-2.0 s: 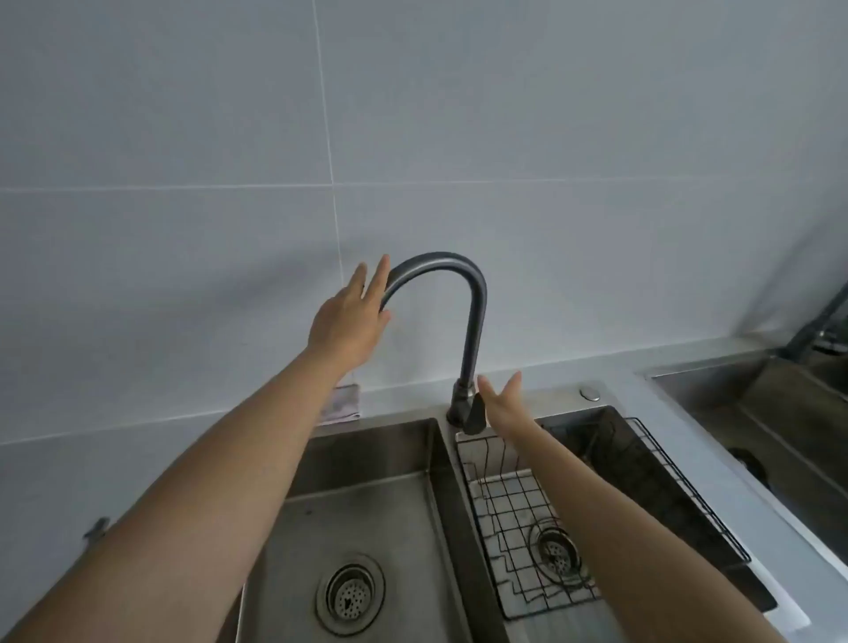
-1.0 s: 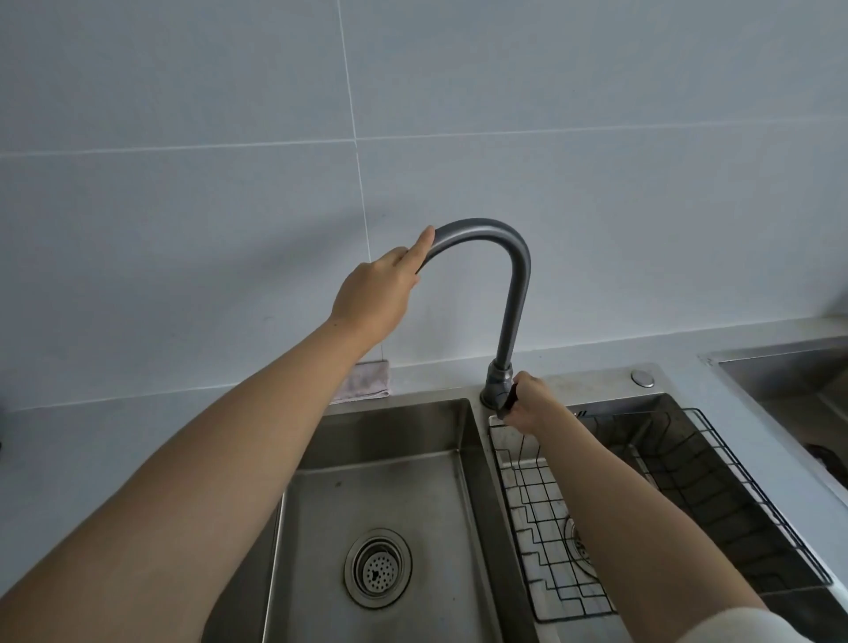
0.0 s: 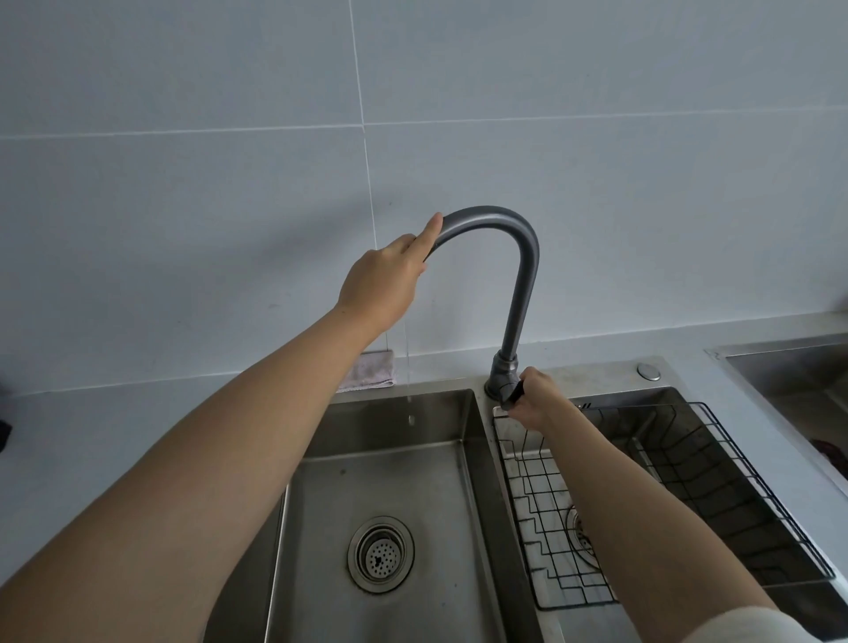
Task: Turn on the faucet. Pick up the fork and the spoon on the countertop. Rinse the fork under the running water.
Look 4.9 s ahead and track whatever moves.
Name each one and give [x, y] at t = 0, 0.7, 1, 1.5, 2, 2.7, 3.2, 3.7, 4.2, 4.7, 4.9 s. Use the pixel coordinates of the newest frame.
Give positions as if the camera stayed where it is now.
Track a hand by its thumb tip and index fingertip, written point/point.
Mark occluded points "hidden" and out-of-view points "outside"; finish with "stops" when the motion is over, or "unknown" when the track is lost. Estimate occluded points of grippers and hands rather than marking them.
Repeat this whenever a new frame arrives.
twisted metal bar spoon with fork end: hidden hidden hidden hidden [93, 618] [132, 584] [144, 567] [134, 486] [263, 384] [302, 340] [312, 339]
left hand: [416, 257]/[433, 207] [419, 262]/[424, 211] [391, 284]/[370, 220] [218, 351]/[169, 289] [42, 515]/outside [142, 587]/[121, 597] [147, 642]/[140, 623] [124, 495]/[136, 483] [248, 384]/[262, 373] [254, 382]/[272, 366] [251, 394]/[278, 374]
right hand: [519, 379]/[513, 379] [504, 361]/[527, 360] [468, 338]/[511, 293] [319, 332]/[359, 257] [123, 474]/[142, 385] [199, 540]/[172, 541] [223, 553]/[195, 556] [188, 462]/[167, 460] [326, 399]/[306, 386] [419, 312]/[415, 325] [435, 338]/[423, 358]

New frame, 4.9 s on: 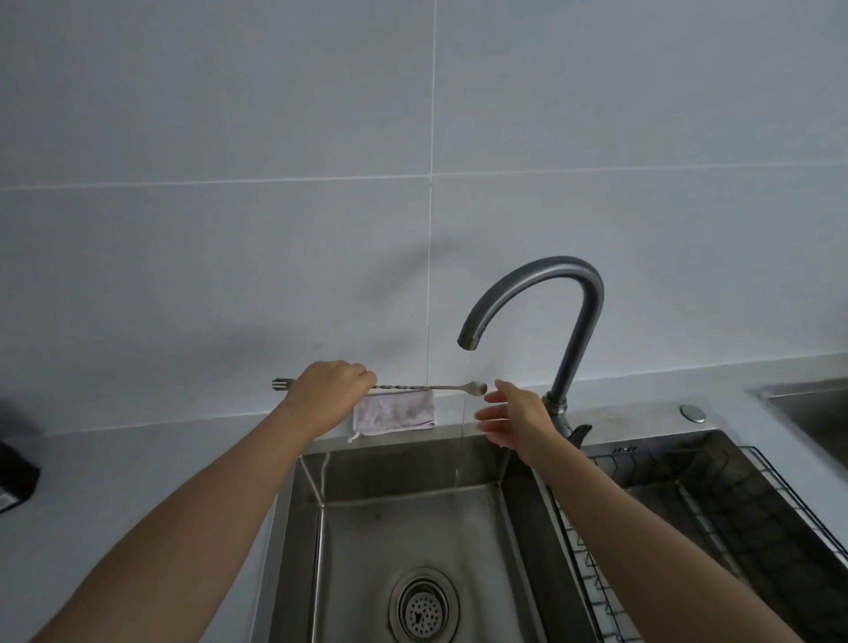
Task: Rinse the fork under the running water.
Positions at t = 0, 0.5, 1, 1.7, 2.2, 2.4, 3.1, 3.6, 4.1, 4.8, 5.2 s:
twisted metal bar spoon with fork end: [379, 387] [372, 380] [379, 376] [392, 383] [410, 381] [417, 383] [397, 389] [383, 391] [374, 397] stops
left hand: [309, 443]/[339, 421] [306, 421]/[332, 404] [317, 414]/[341, 400] [323, 423]/[354, 409] [383, 376]/[391, 372] [384, 378]/[393, 376] [323, 430]/[352, 414] [313, 432]/[339, 415] [305, 437]/[328, 420] [338, 394]/[341, 397] [302, 442]/[326, 420]
right hand: [495, 384]/[482, 404] [459, 386]/[452, 386] [462, 366]/[460, 371] [472, 363]/[445, 373] [458, 369]/[446, 376] [448, 372]/[448, 376] [469, 369]/[450, 382] [463, 368]/[456, 380] [452, 374]/[461, 378] [465, 368]/[464, 374] [462, 375]/[454, 372]

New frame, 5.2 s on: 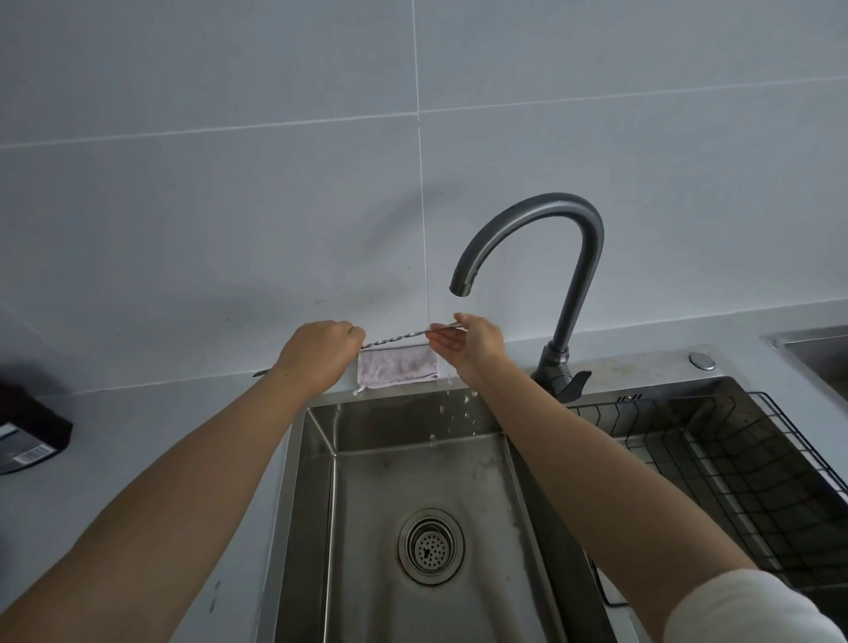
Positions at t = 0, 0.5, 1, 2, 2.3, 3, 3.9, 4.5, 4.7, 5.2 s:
twisted metal bar spoon with fork end: [366, 346] [372, 341] [361, 339] [392, 329] [406, 328] [414, 312] [454, 271] [471, 271] [469, 264] [468, 280]
left hand: [304, 391]/[324, 369] [331, 340]/[348, 342] [323, 337]/[335, 338] [351, 328]/[369, 340] [375, 324]/[385, 326] [361, 357]/[384, 345] [447, 329]/[453, 331] [462, 325]/[467, 340] [462, 322]/[467, 331] [459, 339]/[465, 349]
right hand: [459, 323]/[449, 321] [465, 307]/[458, 321] [458, 313]/[441, 317] [458, 309]/[450, 313] [446, 320]/[450, 318] [481, 335]/[475, 337] [450, 320]/[455, 327] [460, 316]/[450, 325] [463, 310]/[450, 316] [459, 312]/[455, 310]

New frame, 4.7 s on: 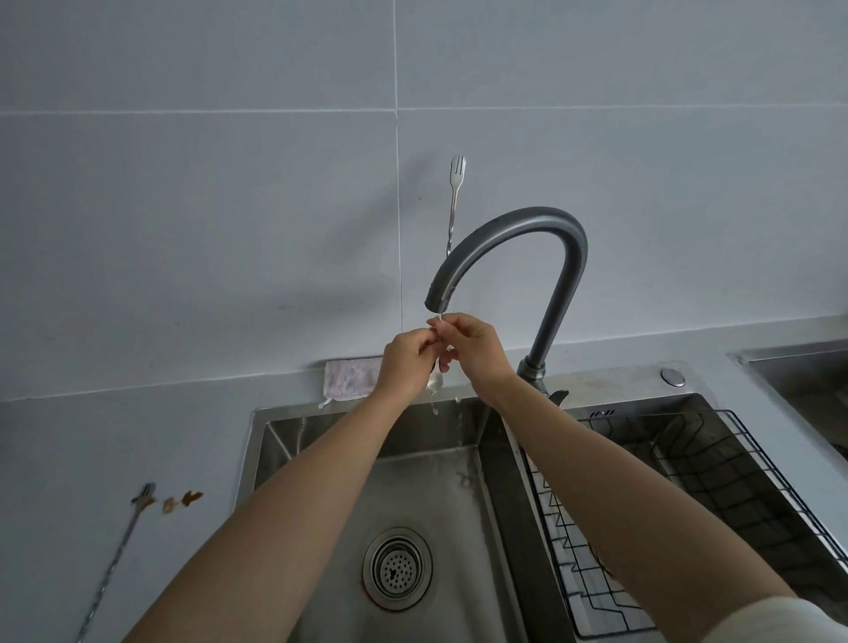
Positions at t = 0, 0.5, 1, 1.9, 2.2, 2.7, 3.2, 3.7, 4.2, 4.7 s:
twisted metal bar spoon with fork end: [447, 276] [445, 292] [438, 319] [435, 347] [431, 356] [427, 368] [423, 373] [428, 366] [433, 339] [446, 304]
left hand: [437, 337]/[442, 346] [434, 355]/[439, 365] [427, 381]/[427, 397] [420, 407]/[422, 418] [412, 421]/[416, 436] [406, 435]/[408, 452] [405, 442]/[406, 458] [414, 429]/[408, 439] [422, 388]/[412, 389] [435, 356]/[426, 354]
right hand: [438, 324]/[425, 330] [434, 327]/[430, 325] [428, 327]/[432, 334] [427, 332]/[428, 338] [425, 334]/[421, 344] [425, 330]/[417, 340] [426, 333]/[412, 337] [434, 327]/[438, 326] [430, 334]/[436, 303] [429, 335]/[436, 320]

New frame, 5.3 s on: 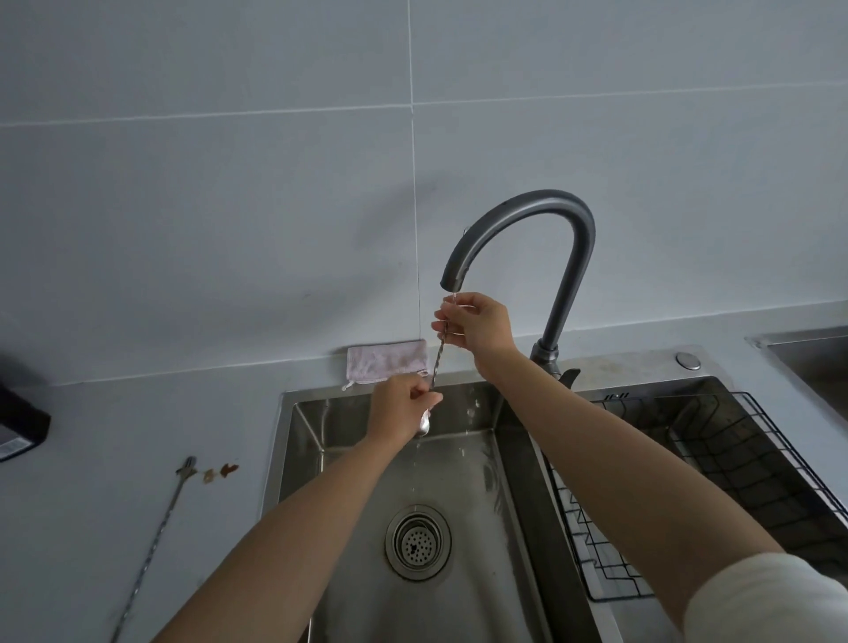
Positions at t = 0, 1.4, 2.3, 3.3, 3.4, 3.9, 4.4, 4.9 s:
twisted metal bar spoon with fork end: [444, 331] [400, 408] [407, 400] [406, 384] [405, 383] [414, 373] [424, 350] [444, 325]
left hand: [437, 392]/[429, 400] [376, 463]/[373, 473] [379, 453]/[373, 468] [378, 439]/[373, 441] [380, 437]/[374, 440] [388, 422]/[383, 425] [398, 397]/[393, 401] [424, 372]/[419, 376]
right hand: [445, 305]/[443, 302] [436, 331]/[437, 332] [457, 308]/[441, 331] [460, 309]/[441, 311] [458, 302]/[442, 312] [446, 304]/[437, 325] stops

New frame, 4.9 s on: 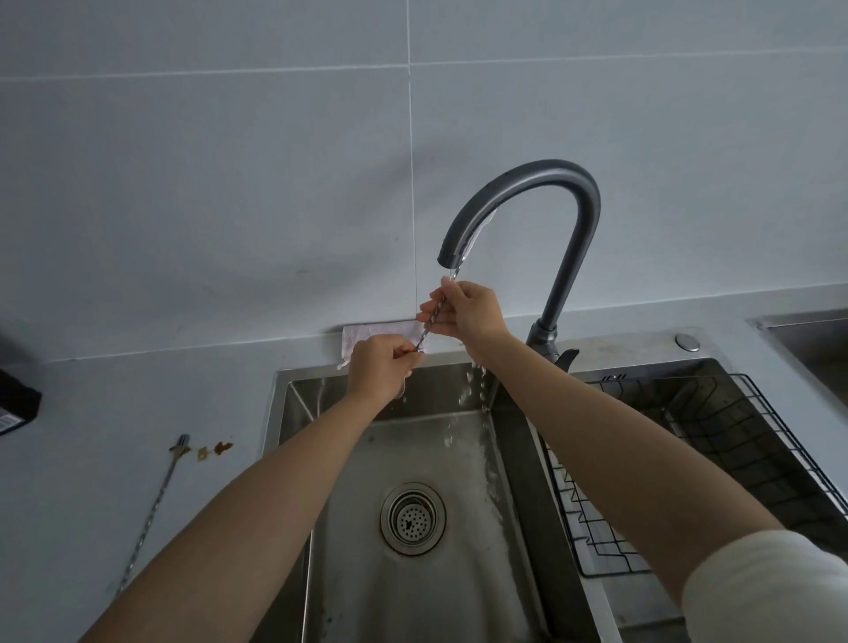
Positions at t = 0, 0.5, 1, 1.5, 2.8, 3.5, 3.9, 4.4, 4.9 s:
twisted metal bar spoon with fork end: [441, 304] [469, 266] [489, 224] [485, 223] [478, 231] [487, 200] [472, 228] [453, 251] [448, 305]
left hand: [420, 351]/[415, 356] [442, 315]/[438, 315] [454, 289]/[454, 288] [453, 298]/[443, 306] [450, 323]/[447, 321] [456, 295]/[455, 311] [449, 321]/[444, 318] [441, 343]/[439, 343] [445, 396]/[446, 398]
right hand: [443, 280]/[432, 297] [454, 275]/[452, 280] [473, 238]/[472, 242] [474, 236]/[470, 237] [472, 243]/[458, 242] [480, 223]/[463, 220] [466, 246]/[454, 241] [437, 310]/[435, 298] [440, 287]/[436, 290]

